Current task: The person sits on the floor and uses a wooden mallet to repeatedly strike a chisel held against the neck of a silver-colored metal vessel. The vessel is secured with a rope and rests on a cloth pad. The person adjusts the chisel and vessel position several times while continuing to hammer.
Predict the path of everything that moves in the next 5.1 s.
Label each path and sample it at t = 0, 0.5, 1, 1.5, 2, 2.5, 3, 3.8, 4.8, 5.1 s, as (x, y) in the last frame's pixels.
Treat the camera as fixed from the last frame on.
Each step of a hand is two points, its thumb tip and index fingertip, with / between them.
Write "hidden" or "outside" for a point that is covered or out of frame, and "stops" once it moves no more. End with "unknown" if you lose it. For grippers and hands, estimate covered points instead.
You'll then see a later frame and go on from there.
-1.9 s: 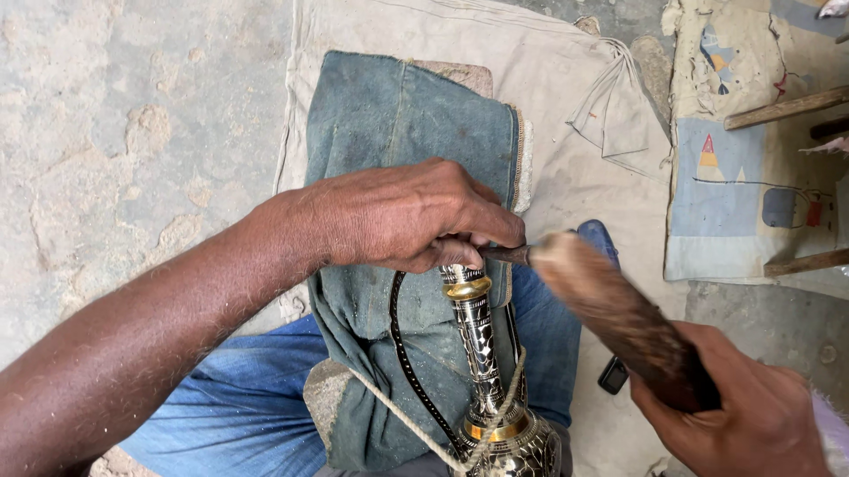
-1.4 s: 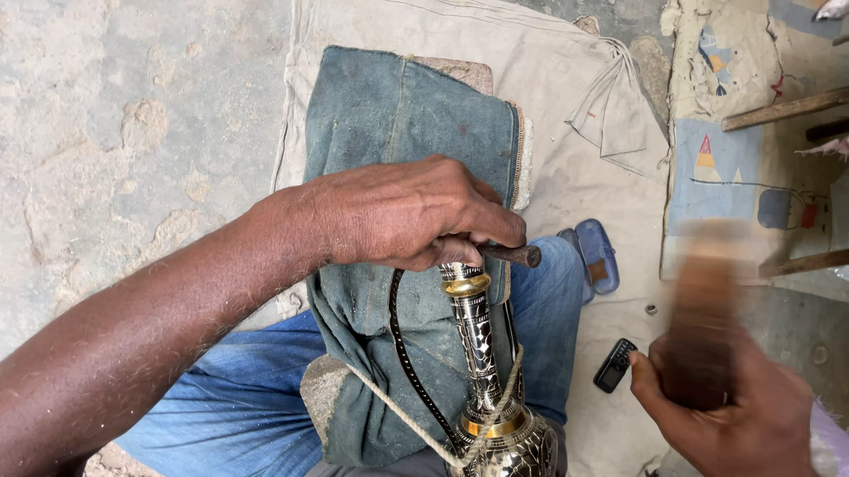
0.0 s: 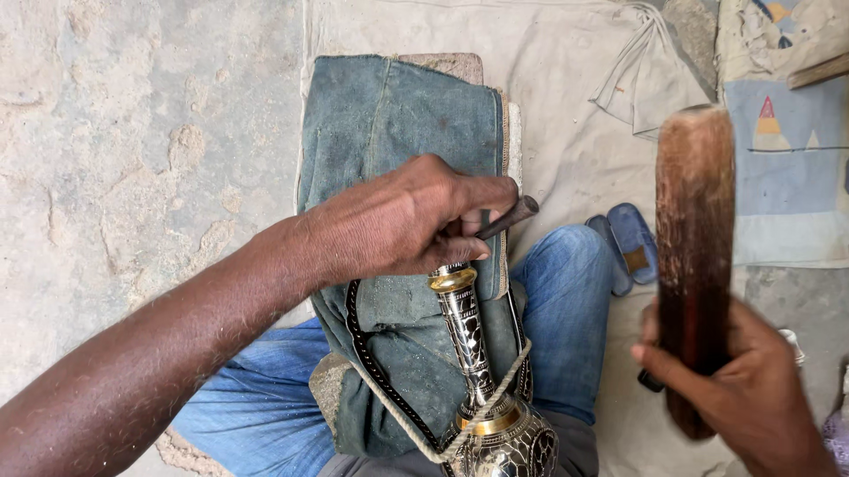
wooden mallet: (694, 265) (774, 179) (639, 238) (697, 202) (640, 243) (636, 232) (751, 182) (734, 179) (647, 222) (640, 229)
dark metal chisel: (507, 220) (510, 210) (508, 215) (506, 217) (501, 214) (496, 216) (494, 213) (490, 215) (483, 213) (482, 223)
engraved silver metal vessel: (483, 387) (497, 382) (489, 380) (484, 377) (482, 376) (478, 373) (474, 374) (468, 376) stops
left hand: (484, 257)/(483, 231) (494, 249)/(511, 207) (495, 254)/(518, 206) (492, 259)/(491, 222) (482, 255)/(499, 211) (479, 256)/(501, 215) (481, 257)/(501, 210) (472, 255)/(495, 210) (460, 253)/(476, 213) (464, 248)/(468, 231)
right hand: (646, 360)/(655, 329) (708, 264)/(734, 214) (688, 297)/(680, 251) (677, 286)/(691, 252) (678, 291)/(681, 247) (674, 287)/(678, 242) (688, 279)/(710, 243) (690, 284)/(714, 250) (690, 285)/(671, 238) (708, 290)/(699, 254)

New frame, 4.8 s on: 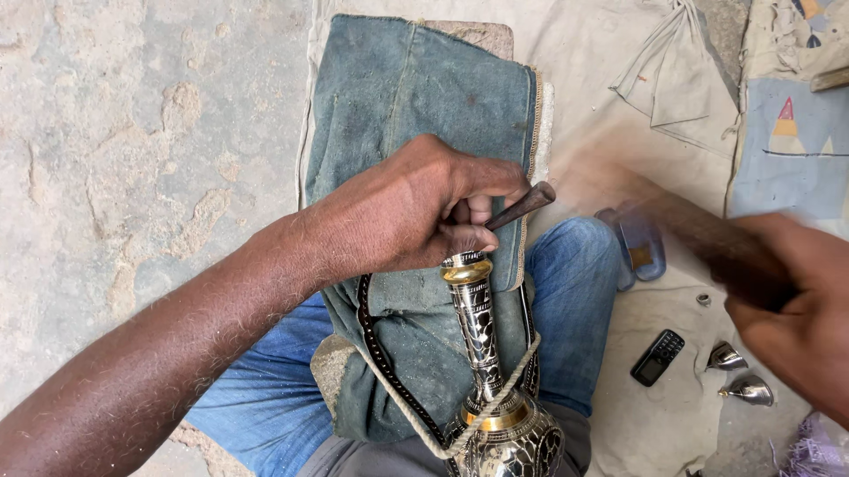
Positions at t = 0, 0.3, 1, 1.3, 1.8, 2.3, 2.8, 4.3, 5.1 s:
wooden mallet: (683, 225) (669, 231) (800, 247) (791, 265) (709, 269) (760, 243) (730, 254) (698, 275) (805, 266)
dark metal chisel: (521, 207) (518, 217) (500, 188) (504, 234) (494, 228) (489, 222) (491, 229) (482, 235) (478, 233)
engraved silver metal vessel: (490, 379) (491, 382) (488, 381) (477, 388) (463, 388) (461, 388) (463, 393) (453, 404) (452, 398)
left hand: (492, 248)/(513, 206) (496, 242)/(503, 224) (479, 234)/(484, 199) (475, 259)/(506, 228) (464, 258)/(498, 220) (463, 254)/(487, 216) (464, 260)/(482, 223) (458, 266)/(480, 225) (456, 266)/(446, 228)
right hand: (721, 294)/(708, 244) (734, 299)/(730, 262) (695, 311)/(726, 274) (683, 351)/(729, 291) (670, 352)/(731, 254) (660, 345)/(701, 280) (679, 342)/(731, 258) (665, 367)/(701, 277) (668, 348)/(713, 299)

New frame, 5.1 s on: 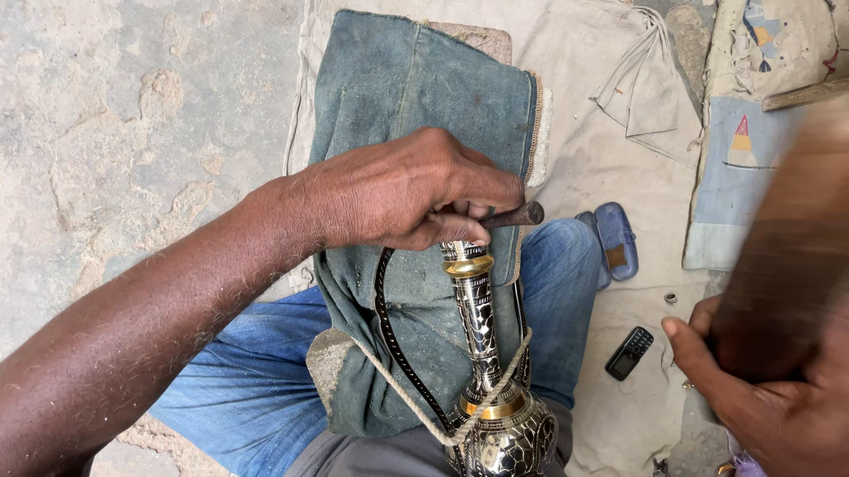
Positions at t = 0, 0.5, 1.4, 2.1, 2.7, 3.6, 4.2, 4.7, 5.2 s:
wooden mallet: (789, 252) (690, 281) (691, 283) (811, 305) (813, 329) (790, 333) (734, 213) (665, 241) hidden
dark metal chisel: (512, 217) (515, 222) (509, 224) (507, 230) (506, 234) (530, 181) (550, 188) (541, 194) (559, 174)
engraved silver metal vessel: (488, 371) (486, 376) (484, 372) (484, 377) (488, 382) (510, 371) (522, 370) (509, 369) (499, 324)
left hand: (489, 249)/(482, 212) (491, 252)/(509, 217) (479, 251)/(493, 222) (481, 255)/(506, 222) (482, 256)/(514, 225) (511, 222)/(517, 175) (533, 228)/(559, 172) (525, 224)/(547, 179) (547, 218)/(569, 165)
right hand: (670, 328)/(710, 283) (661, 338)/(711, 255) (654, 349)/(698, 279) (681, 342)/(722, 317) (677, 342)/(727, 319) (715, 351)/(765, 266) (705, 302)/(725, 256) (674, 300)/(697, 273) (602, 261)/(629, 233)

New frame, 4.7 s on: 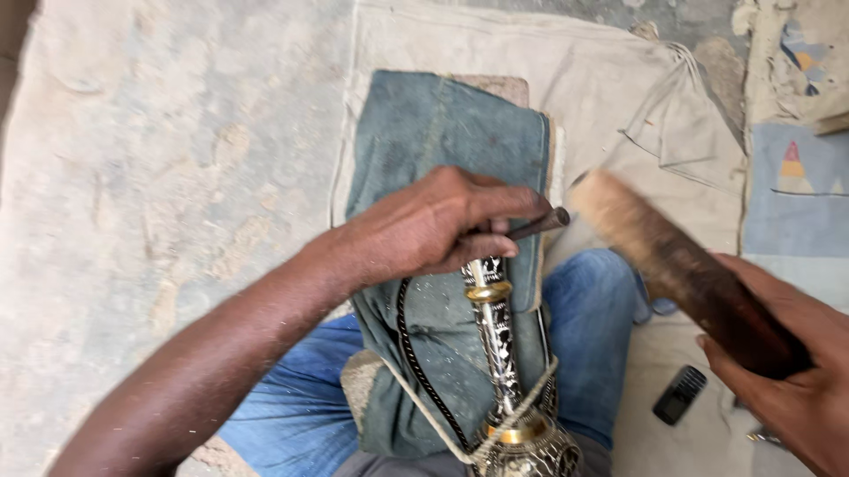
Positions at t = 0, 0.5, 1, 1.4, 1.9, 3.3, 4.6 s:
wooden mallet: (687, 272) hidden hidden hidden hidden (636, 303) (681, 310)
dark metal chisel: (537, 227) (543, 209) (515, 209) (504, 207) (498, 207) (466, 236) (458, 244)
engraved silver metal vessel: (508, 391) (492, 345) (495, 325) (510, 386) (490, 392) (429, 355) (418, 363)
left hand: (521, 254)/(544, 213) (532, 248)/(553, 200) (521, 258)/(520, 209) (515, 247)/(496, 237) (490, 249)/(485, 222) (445, 255)/(486, 227) (432, 265)/(470, 238)
right hand: (701, 333)/(725, 304) (624, 291)/(652, 263) (621, 273)/(653, 234) (668, 324)/(718, 265) (739, 401)/(828, 320) (642, 363)/(673, 342) (626, 352)/(651, 333)

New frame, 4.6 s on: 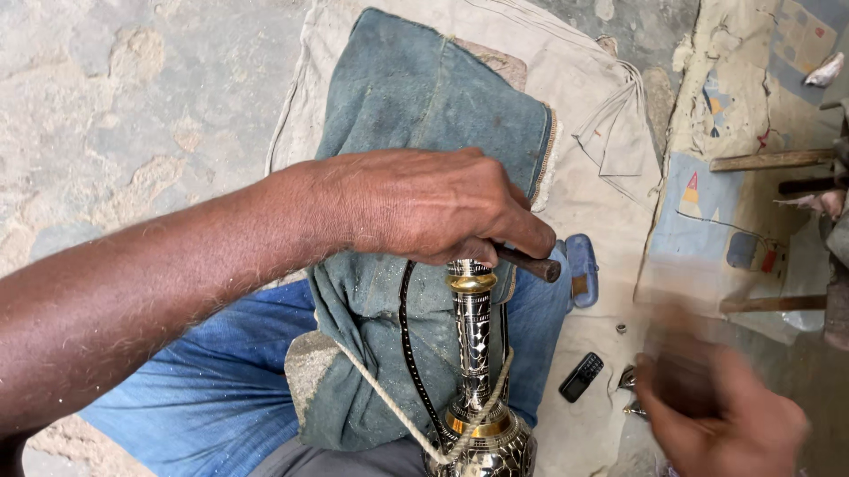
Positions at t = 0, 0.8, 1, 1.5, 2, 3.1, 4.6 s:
wooden mallet: (683, 338) (759, 365) (707, 286) (751, 280) (703, 266) (686, 289) (566, 346)
dark metal chisel: (528, 262) (568, 239) (568, 230) (587, 237) (588, 248) (577, 254) (403, 283)
engraved silver metal vessel: (476, 387) (472, 390) (474, 387) (476, 387) (477, 391) (472, 391) (462, 369)
left hand: (495, 281)/(542, 259) (542, 272)/(545, 245) (547, 268)/(544, 239) (574, 273)/(575, 232) (568, 279)/(584, 248) (549, 280)/(567, 253) (428, 323)/(420, 280)
right hand: (627, 370)/(653, 355) (680, 388)/(712, 345) (653, 364)/(677, 329) (667, 343)/(680, 319) (684, 338)/(697, 299) (668, 357)/(689, 336) (528, 372)/(538, 352)

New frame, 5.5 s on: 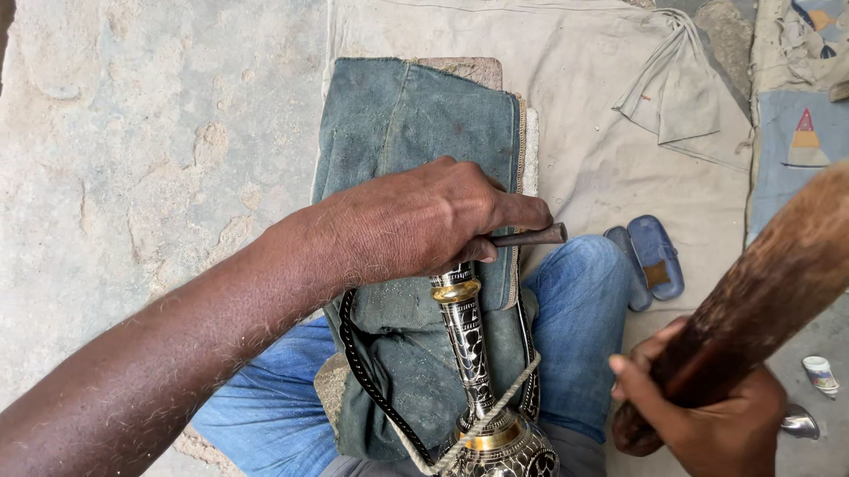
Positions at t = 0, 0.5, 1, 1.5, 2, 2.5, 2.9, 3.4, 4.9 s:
wooden mallet: (743, 305) (715, 326) (756, 323) (624, 303) (710, 302) (610, 328) (607, 329) (700, 346) (565, 357)
dark metal chisel: (528, 238) (523, 260) (478, 248) (474, 250) (473, 252) (466, 261) (467, 264) (473, 265) (393, 268)
engraved silver metal vessel: (480, 395) (479, 400) (478, 405) (473, 405) (473, 404) (470, 405) (472, 405) (473, 400) (466, 408)
left hand: (502, 250)/(542, 223) (496, 265)/(531, 248) (460, 278)/(471, 245) (452, 279)/(485, 238) (450, 278)/(489, 238) (451, 280)/(489, 252) (447, 277)/(487, 254) (445, 280)/(493, 258) (368, 294)/(417, 250)
right hand: (625, 370)/(652, 346) (606, 379)/(629, 357) (650, 399)/(674, 363) (637, 378)/(664, 346) (629, 375)/(659, 350) (618, 390)/(645, 365) (616, 388)/(640, 363) (611, 378)/(643, 362) (550, 443)/(591, 411)

